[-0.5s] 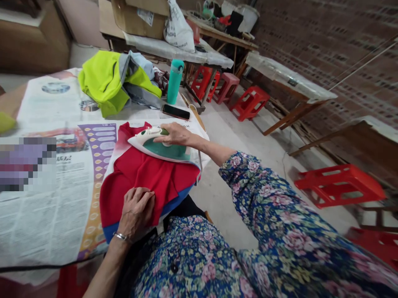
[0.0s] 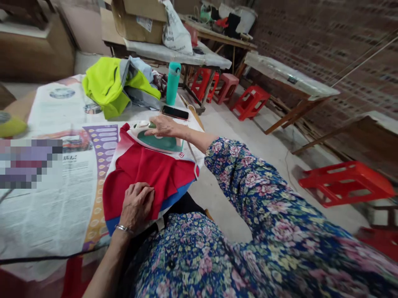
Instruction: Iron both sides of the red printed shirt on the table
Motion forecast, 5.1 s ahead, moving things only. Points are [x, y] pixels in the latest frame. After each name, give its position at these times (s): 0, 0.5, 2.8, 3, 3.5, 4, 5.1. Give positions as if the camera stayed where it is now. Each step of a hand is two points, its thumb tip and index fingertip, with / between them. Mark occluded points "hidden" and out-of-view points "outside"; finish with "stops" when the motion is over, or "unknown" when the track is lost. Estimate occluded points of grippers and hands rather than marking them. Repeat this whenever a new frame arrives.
green and white iron: [154, 137] [178, 149] hidden [158, 169] [157, 165] [165, 196] [143, 203]
left hand: [149, 191]/[153, 191] [151, 191]/[153, 192] [143, 201]/[145, 198] [142, 208]/[144, 202] [141, 209]/[141, 205] [137, 212]/[139, 204] [124, 220]/[120, 222]
right hand: [148, 135]/[154, 132] [173, 143]/[180, 142] unknown

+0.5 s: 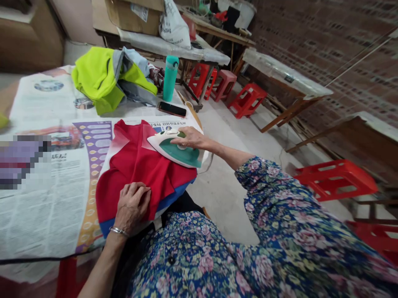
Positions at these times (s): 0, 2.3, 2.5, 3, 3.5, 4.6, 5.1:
green and white iron: [175, 147] hidden [155, 168] [154, 164] [162, 196] [139, 204] [160, 156]
left hand: [147, 190]/[149, 191] [139, 201]/[141, 198] [138, 208]/[140, 202] [137, 210]/[137, 205] [133, 212]/[135, 204] [119, 220]/[115, 223] [121, 214]/[122, 213]

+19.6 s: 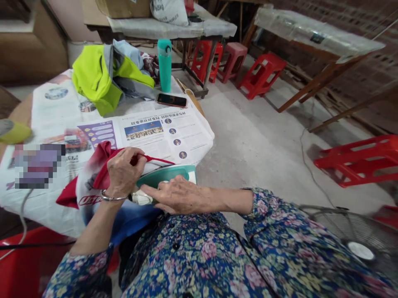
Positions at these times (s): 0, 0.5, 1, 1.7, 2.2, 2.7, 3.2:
green and white iron: [160, 181] [151, 191] [152, 191] [164, 203] [151, 211] [159, 186] [186, 177]
red printed shirt: [116, 199] [112, 182] [110, 184] [109, 186] [110, 190] [121, 180] [132, 170]
left hand: [138, 155]/[141, 156] [77, 149]/[83, 146] unknown
right hand: [155, 204]/[142, 191] [151, 214]/[137, 197] [152, 212]/[138, 197] [168, 225]/[151, 211] [153, 234]/[135, 219] [163, 198]/[154, 179] [186, 176]/[182, 159]

